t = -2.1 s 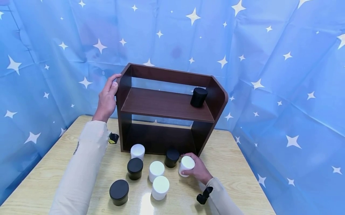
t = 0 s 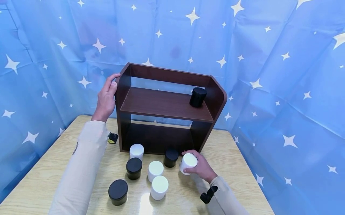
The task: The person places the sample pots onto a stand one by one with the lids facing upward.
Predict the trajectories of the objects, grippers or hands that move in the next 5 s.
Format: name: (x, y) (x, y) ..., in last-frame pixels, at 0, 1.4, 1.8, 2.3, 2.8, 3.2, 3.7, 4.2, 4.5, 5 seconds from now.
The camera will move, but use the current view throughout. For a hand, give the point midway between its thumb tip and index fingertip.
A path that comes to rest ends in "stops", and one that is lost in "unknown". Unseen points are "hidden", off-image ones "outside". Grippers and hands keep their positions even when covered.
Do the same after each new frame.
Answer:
white lidded sample pot: (189, 164) (191, 157) (193, 155) (194, 153) (194, 151) (195, 149) (196, 146) (197, 143) (198, 141) (199, 137)
right hand: (187, 163) (189, 156) (191, 153) (192, 150) (193, 149) (193, 147) (194, 144) (195, 141) (197, 139) (198, 135)

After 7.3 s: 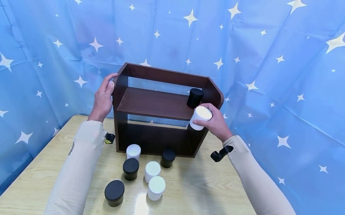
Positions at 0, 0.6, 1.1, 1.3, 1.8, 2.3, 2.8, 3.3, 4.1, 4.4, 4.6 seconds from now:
white lidded sample pot: (201, 118) (200, 114) (198, 111) (197, 110) (198, 108) (198, 106) stops
right hand: (201, 114) (200, 109) (198, 106) (199, 105) (200, 102) (202, 101) (201, 101) (202, 101) (201, 96) (202, 93) (201, 92)

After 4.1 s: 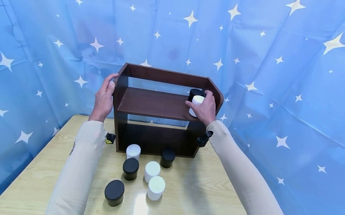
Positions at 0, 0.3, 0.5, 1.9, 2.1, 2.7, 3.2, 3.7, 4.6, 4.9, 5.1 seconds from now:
right hand: (201, 96) (202, 94) (201, 92) (181, 111) (179, 117) (174, 133) (169, 144) (164, 161) (166, 176) (165, 176) (162, 177)

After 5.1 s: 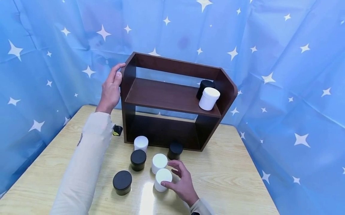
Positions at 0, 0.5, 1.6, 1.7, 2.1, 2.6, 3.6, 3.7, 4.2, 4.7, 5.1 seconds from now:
white lidded sample pot: (163, 180) (163, 180) (163, 180) (163, 180) (164, 180) (168, 180) (179, 166) (180, 164) (181, 156) (184, 143) (186, 131)
right hand: (169, 172) (164, 176) (163, 176) (163, 176) (164, 176) (167, 177) (178, 163) (178, 162) (179, 153) (184, 140) (187, 127)

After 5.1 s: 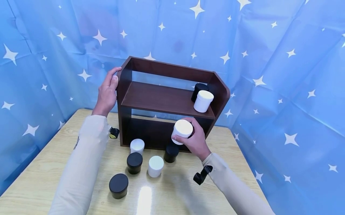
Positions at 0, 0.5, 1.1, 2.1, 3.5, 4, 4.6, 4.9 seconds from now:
white lidded sample pot: (182, 132) (183, 119) (182, 106) (179, 99) (182, 92) stops
right hand: (182, 128) (184, 116) (183, 101) (181, 93) (186, 87) (186, 86) stops

